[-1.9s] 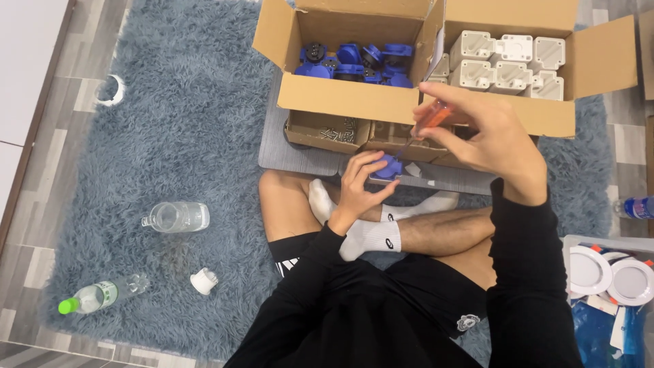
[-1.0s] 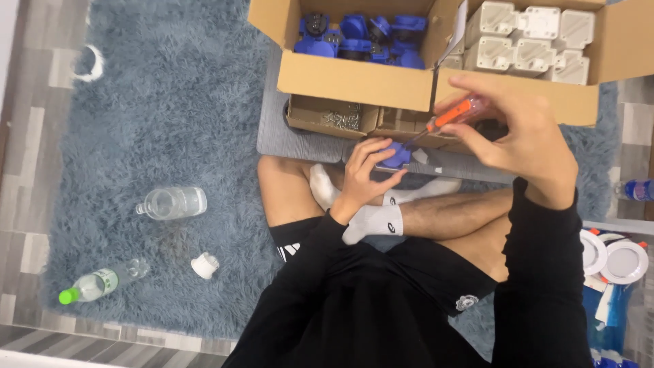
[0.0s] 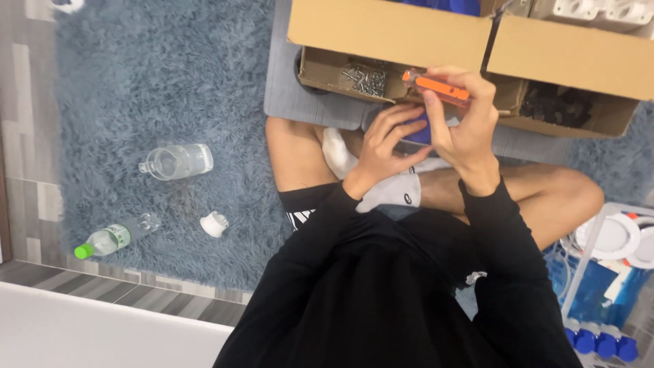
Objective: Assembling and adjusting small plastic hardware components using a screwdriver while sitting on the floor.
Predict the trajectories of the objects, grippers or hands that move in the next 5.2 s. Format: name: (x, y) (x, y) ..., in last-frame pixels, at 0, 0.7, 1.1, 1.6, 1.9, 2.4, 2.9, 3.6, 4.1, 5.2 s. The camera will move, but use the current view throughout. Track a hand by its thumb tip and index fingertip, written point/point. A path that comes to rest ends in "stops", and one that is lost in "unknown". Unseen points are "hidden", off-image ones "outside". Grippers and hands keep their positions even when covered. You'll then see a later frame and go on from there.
orange-handled screwdriver: (421, 82) (479, 118) (467, 146) (462, 152) (460, 154) (457, 157) (455, 163) (452, 162) (457, 164) (530, 125)
small metal screw: hidden (360, 79) (358, 126) (359, 138) (358, 141) (358, 145) (359, 150) (357, 149) (362, 151) hidden
left hand: (430, 144)/(424, 122) (396, 137)/(378, 107) (366, 136)/(362, 116) (358, 143)/(359, 131) (358, 144)/(361, 134) (357, 144)/(362, 138) (353, 147)/(361, 146) (351, 147)/(359, 147) (356, 150)/(363, 145) (422, 147)/(418, 117)
right hand: (428, 93)/(456, 79) (512, 135)/(543, 132) (504, 157)/(527, 148) (498, 162)/(521, 152) (496, 162)/(520, 152) (492, 167)/(517, 156) (486, 169)/(514, 161) (480, 175)/(510, 173) (482, 177)/(515, 178) (526, 132)/(625, 108)

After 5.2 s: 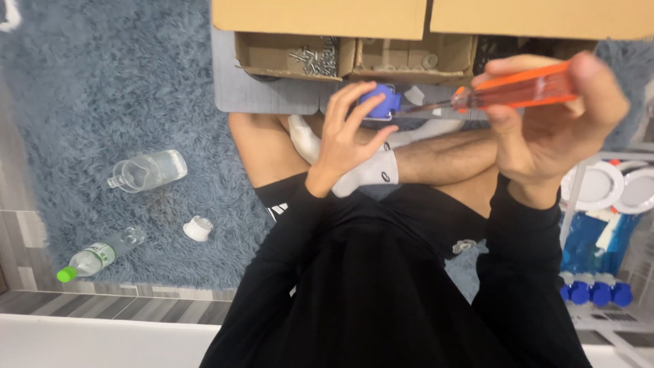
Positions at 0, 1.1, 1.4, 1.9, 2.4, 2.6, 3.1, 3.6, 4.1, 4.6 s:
orange-handled screwdriver: (485, 96) (438, 96) (431, 103) (436, 94) (431, 102) (432, 101) (433, 100) (427, 96) (429, 105) (426, 102)
right hand: (486, 102)/(577, 67) (396, 88)/(457, 39) (445, 121)/(438, 58) (400, 91)/(458, 34) (446, 121)/(443, 39) (424, 113)/(441, 41) (383, 95)/(446, 36) (418, 109)/(438, 42) (413, 112)/(426, 52) (414, 109)/(433, 48)

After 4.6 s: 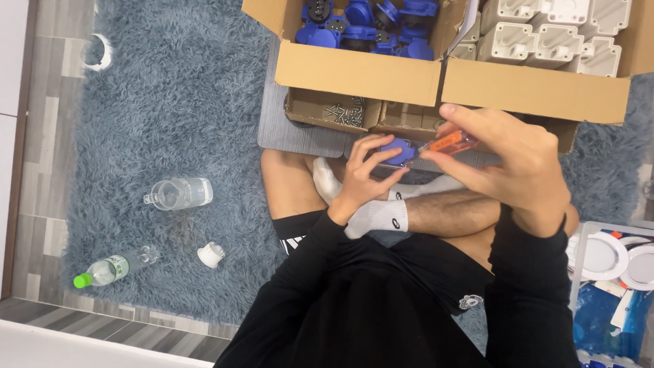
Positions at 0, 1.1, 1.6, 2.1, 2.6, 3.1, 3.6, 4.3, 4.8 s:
orange-handled screwdriver: (440, 145) (435, 148) (433, 154) (441, 151) (405, 124) (403, 117) (410, 121) (447, 150) (456, 166)
small metal screw: hidden hidden hidden hidden hidden hidden hidden (348, 110) (354, 143)
left hand: (405, 171)/(400, 150) (405, 169)/(399, 149) (405, 168)/(400, 149) (406, 170)/(400, 149) (405, 164)/(403, 149) (405, 164)/(403, 148) (405, 164)/(404, 148) (358, 148)/(349, 128) (350, 149)/(352, 136)
right hand: (430, 151)/(447, 105) (425, 153)/(435, 115) (434, 169)/(430, 130) (433, 167)/(458, 119) (405, 129)/(438, 113) (408, 124)/(433, 110) (412, 128)/(442, 113) (476, 165)/(521, 163) (485, 180)/(529, 171)

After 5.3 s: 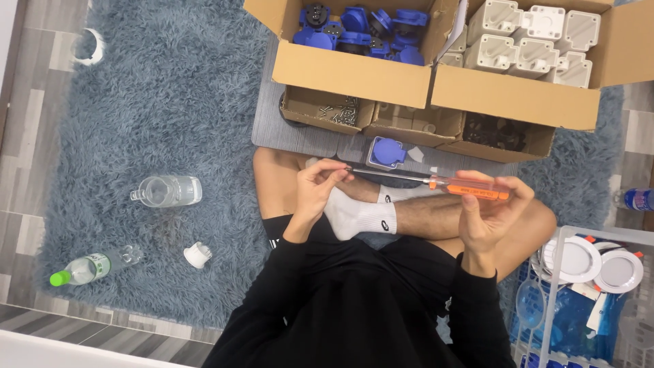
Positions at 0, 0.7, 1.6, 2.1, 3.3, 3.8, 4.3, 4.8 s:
orange-handled screwdriver: (437, 182) (396, 198) (324, 144) (334, 142) (383, 146) (388, 144) stops
left hand: (345, 174)/(345, 168) (399, 217)/(399, 186) (344, 153)/(284, 108) (350, 148)/(301, 112) (377, 139)/(397, 128) (385, 139)/(412, 121) (386, 142)/(411, 115) (397, 148)/(415, 118)
right hand: (463, 196)/(500, 186) (393, 206)/(409, 174) (376, 171)/(395, 146) (380, 169)/(397, 147) (383, 176)/(398, 151) stops

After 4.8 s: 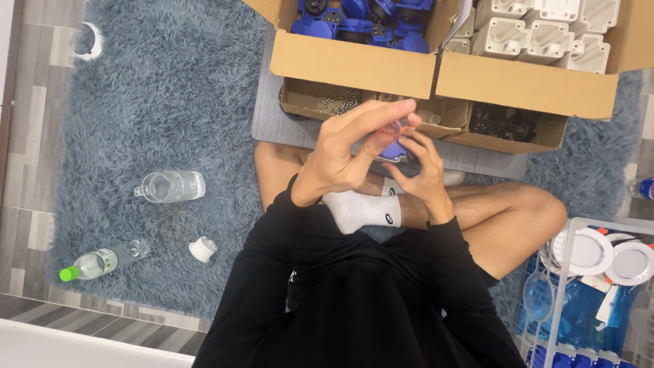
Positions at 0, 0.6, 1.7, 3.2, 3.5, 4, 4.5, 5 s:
left hand: (396, 136)/(416, 103) (404, 154)/(411, 109) (387, 145)/(401, 105) (393, 149)/(398, 103) (386, 131)/(399, 100) (385, 132)/(402, 102) (389, 133)/(405, 105) (391, 137)/(401, 106)

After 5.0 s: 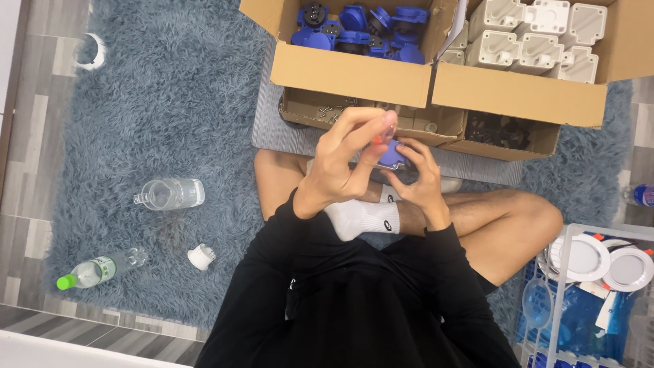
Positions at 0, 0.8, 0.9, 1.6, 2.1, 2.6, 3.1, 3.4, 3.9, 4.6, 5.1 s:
orange-handled screwdriver: (382, 137) (387, 148) (387, 149) (382, 149) (356, 144) (298, 102) (299, 112) (279, 135) (304, 189) (314, 195) (318, 197)
small metal screw: hidden hidden hidden hidden hidden hidden hidden hidden (379, 182) (379, 197) (382, 201)
left hand: (388, 144)/(397, 114) (400, 157)/(403, 127) (395, 154)/(404, 123) (382, 151)/(401, 124) (373, 160)/(375, 130) (306, 106)/(270, 92) (310, 115)/(293, 99) (278, 142)/(207, 152) (294, 197)/(225, 179) (308, 203)/(249, 182) (314, 203)/(260, 181)
right hand: (382, 169)/(397, 146) (384, 171)/(398, 148) (382, 170)/(398, 147) (383, 171)/(397, 148) (383, 170)/(397, 147) (383, 173)/(398, 148) (383, 172)/(398, 148) (384, 168)/(397, 145) (391, 195)/(407, 177) (379, 208)/(378, 191) (382, 204)/(385, 195)

